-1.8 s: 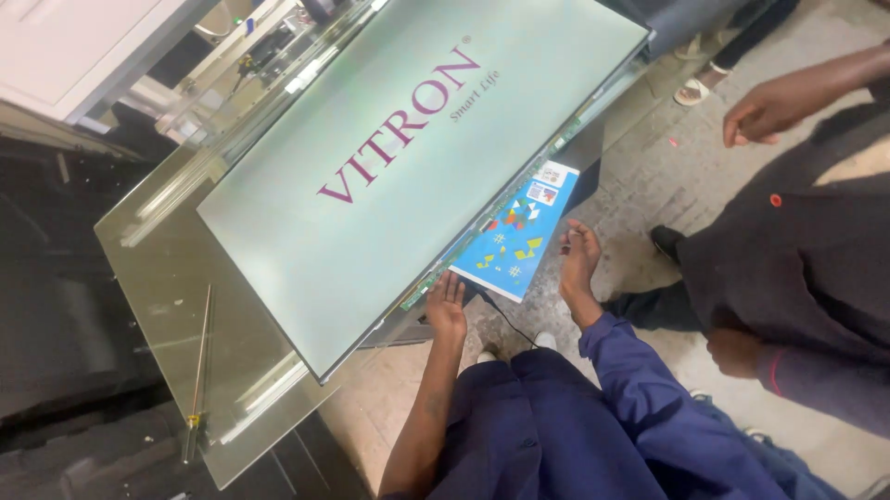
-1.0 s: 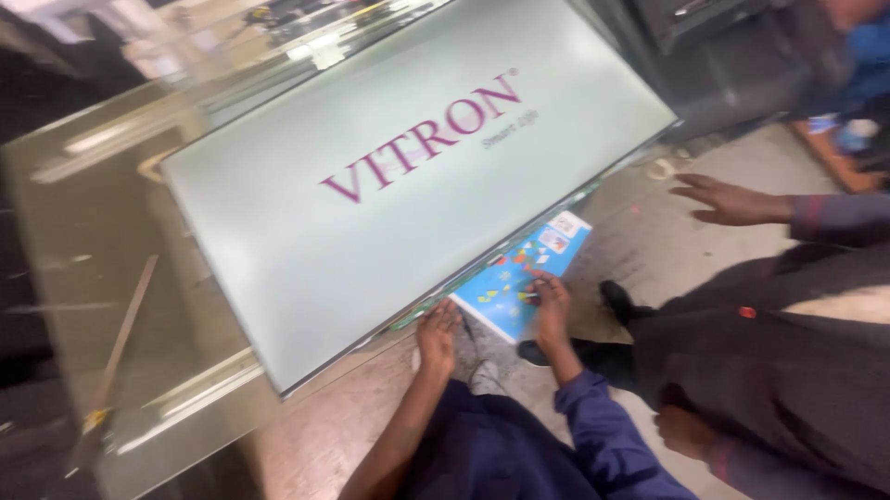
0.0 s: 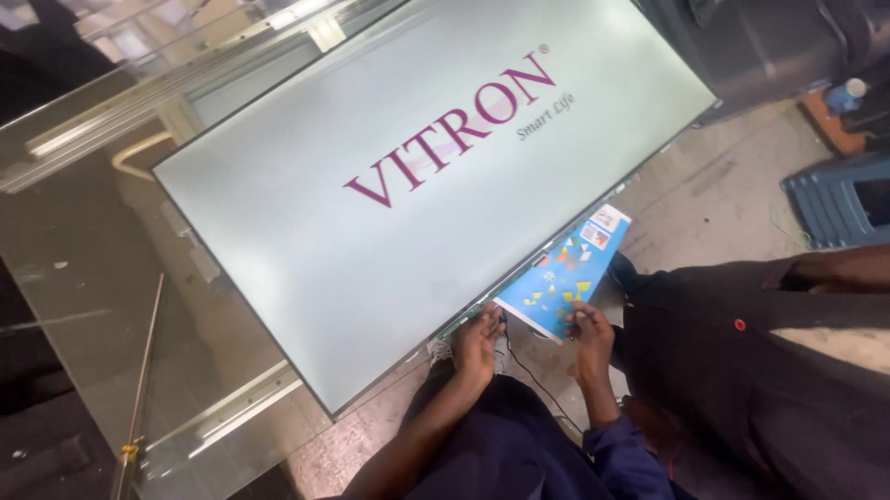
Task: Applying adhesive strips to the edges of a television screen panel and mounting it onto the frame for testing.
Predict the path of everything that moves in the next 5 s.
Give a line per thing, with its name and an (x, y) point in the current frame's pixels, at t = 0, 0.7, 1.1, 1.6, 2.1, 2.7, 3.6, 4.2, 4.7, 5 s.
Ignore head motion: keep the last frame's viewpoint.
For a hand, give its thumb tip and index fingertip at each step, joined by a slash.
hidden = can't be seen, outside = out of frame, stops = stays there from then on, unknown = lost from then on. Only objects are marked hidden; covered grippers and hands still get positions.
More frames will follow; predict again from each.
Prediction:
thin metal tweezers: (572, 321) (571, 333) (569, 336) (561, 344) (545, 360) (471, 385) (387, 381) (386, 379) (374, 384) (376, 383)
left hand: (488, 315)/(490, 306) (485, 313)/(484, 306) (483, 315)/(484, 307) (497, 347)/(506, 349) (474, 417)/(480, 417) (279, 414)/(291, 417) (274, 394)/(286, 402) stops
right hand: (579, 314)/(576, 304) (577, 323)/(571, 313) (577, 326)/(572, 316) (552, 315)/(554, 323) (570, 347)/(554, 349) (483, 393)/(477, 382) (379, 374)/(381, 379) (378, 368)/(384, 381) (366, 374)/(369, 382) (369, 372)/(371, 383)

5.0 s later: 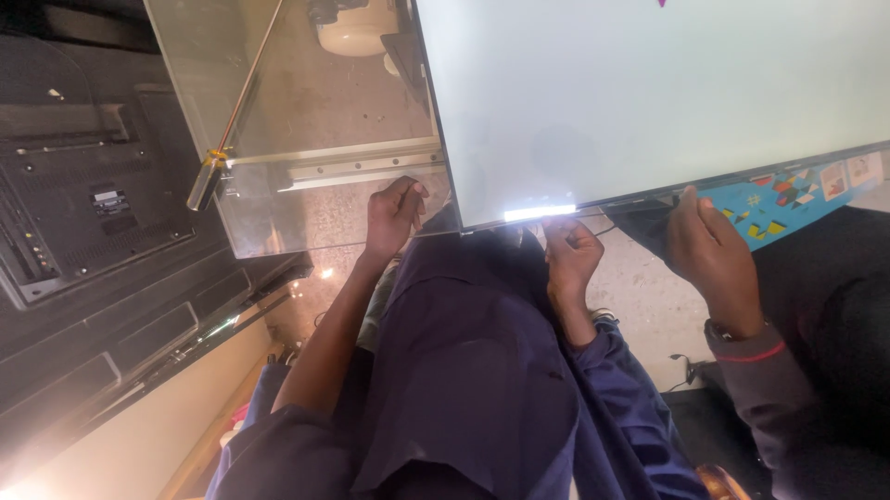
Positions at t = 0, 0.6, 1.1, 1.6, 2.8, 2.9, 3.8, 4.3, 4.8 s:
television screen panel: (681, 69) (681, 69) (681, 69) (681, 69) (681, 69) (681, 69) (681, 69) outside outside
left hand: (416, 185)/(426, 197) (414, 185)/(425, 197) (416, 183)/(426, 196) (415, 184)/(425, 197) (416, 189)/(426, 207) (418, 190)/(426, 209) (424, 164)/(427, 173) (424, 153)/(430, 155) (432, 100)/(427, 93)
right hand: (545, 219)/(547, 233) (545, 225)/(549, 233) (545, 228)/(548, 231) (543, 229)/(541, 236) (541, 232)/(543, 234) (538, 234)/(541, 236) (554, 219)/(539, 239) (533, 249)/(532, 250) (540, 257)/(535, 244)

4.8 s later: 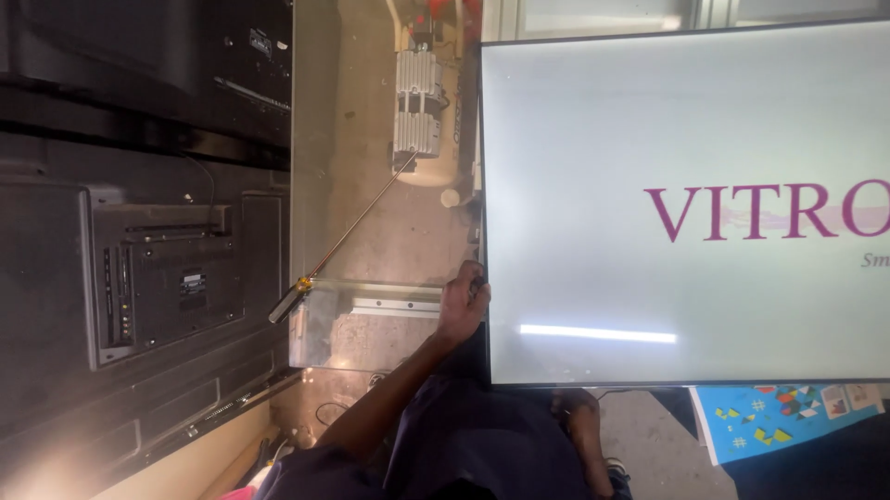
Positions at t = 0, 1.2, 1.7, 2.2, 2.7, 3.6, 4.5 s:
television screen panel: (744, 215) (781, 226) (779, 228) (786, 240) (792, 266) (729, 299) (769, 302)
left hand: (486, 284)/(483, 278) (479, 43)/(475, 59) (479, 68)/(479, 87) (478, 171)/(477, 175) (477, 264)/(472, 261) (486, 375)/(479, 374) (480, 385)/(481, 383)
right hand: (557, 412)/(553, 399) (563, 404)/(556, 401) (559, 400)/(554, 400) (557, 398)/(552, 394) (565, 393)/(550, 398) (567, 385)/(552, 399) (568, 383)/(551, 397)

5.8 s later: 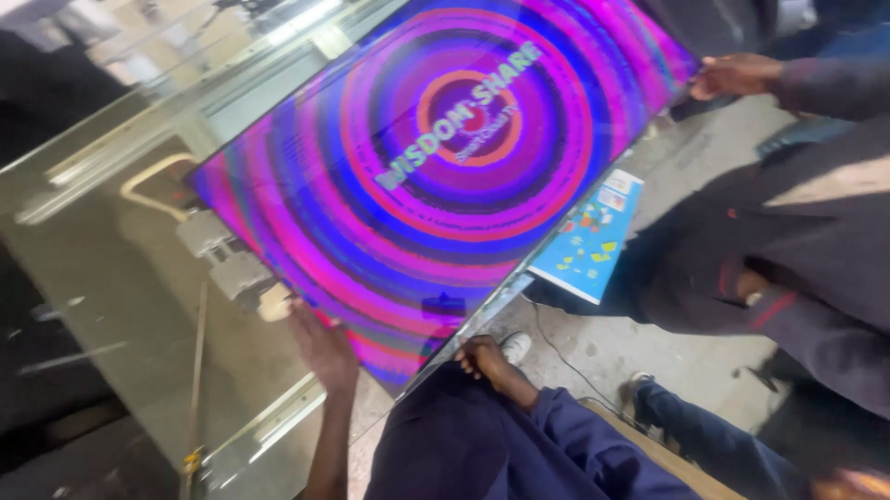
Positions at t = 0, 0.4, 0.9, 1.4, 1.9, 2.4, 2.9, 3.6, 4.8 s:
television screen panel: (452, 139) (456, 138) (460, 137) (464, 132) (463, 137) (463, 137) (459, 138) (464, 132) (456, 178)
left hand: (331, 322)/(294, 302) (326, 297)/(288, 286) (289, 248)/(248, 239) (237, 199)/(197, 193) (224, 178)/(189, 172) (223, 182)/(186, 173) (229, 197)/(192, 189) (292, 257)/(253, 246) (363, 342)/(323, 330)

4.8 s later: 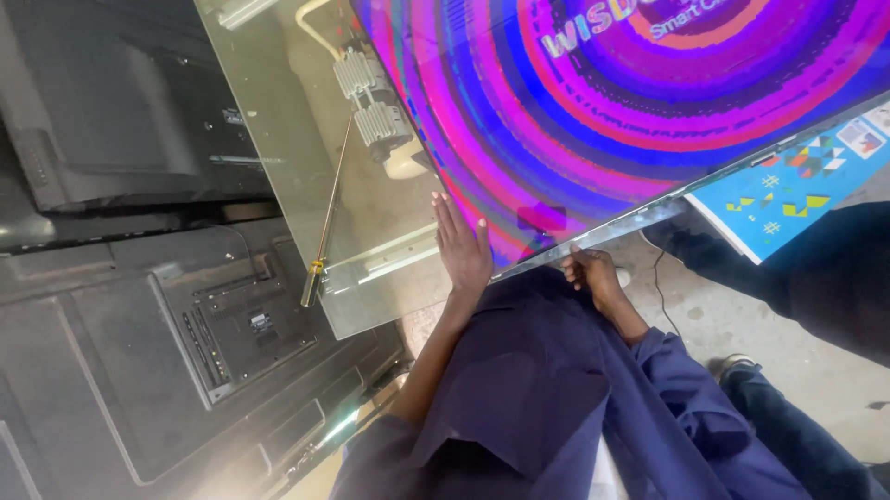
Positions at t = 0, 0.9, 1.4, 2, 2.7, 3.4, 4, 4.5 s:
television screen panel: (654, 56) (640, 83) (640, 82) (636, 89) (649, 59) (662, 38) outside outside
left hand: (482, 220)/(447, 196) (489, 260)/(497, 276) (481, 245)/(483, 262) (483, 260)/(490, 270) (475, 237)/(478, 242) (441, 161)/(444, 169) (394, 86)/(410, 100) (376, 21)/(380, 28)
right hand: (572, 245)/(564, 262) (573, 244)/(565, 261) (574, 245)/(566, 262) (574, 245)/(566, 262) (575, 246)/(566, 263) (579, 247)/(568, 265) (582, 251)/(573, 268) (585, 265)/(575, 267)

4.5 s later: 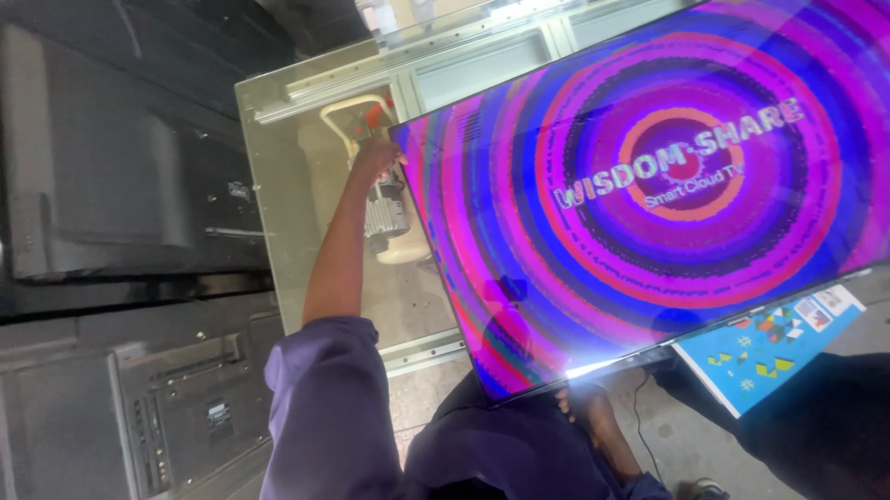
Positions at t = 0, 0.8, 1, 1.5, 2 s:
television screen panel: (670, 174) (659, 179) (650, 178) stops
thin metal tweezers: (567, 400) (568, 399) (568, 401) (562, 397) (809, 317)
left hand: (399, 157)/(402, 163) (385, 128)/(392, 135) (376, 136)/(379, 135) (385, 220)/(389, 211) (428, 268)/(432, 261)
right hand: (569, 395)/(559, 395) (572, 387)/(558, 397) (566, 381)/(555, 400) (560, 377)/(547, 395) (839, 304)/(816, 305)

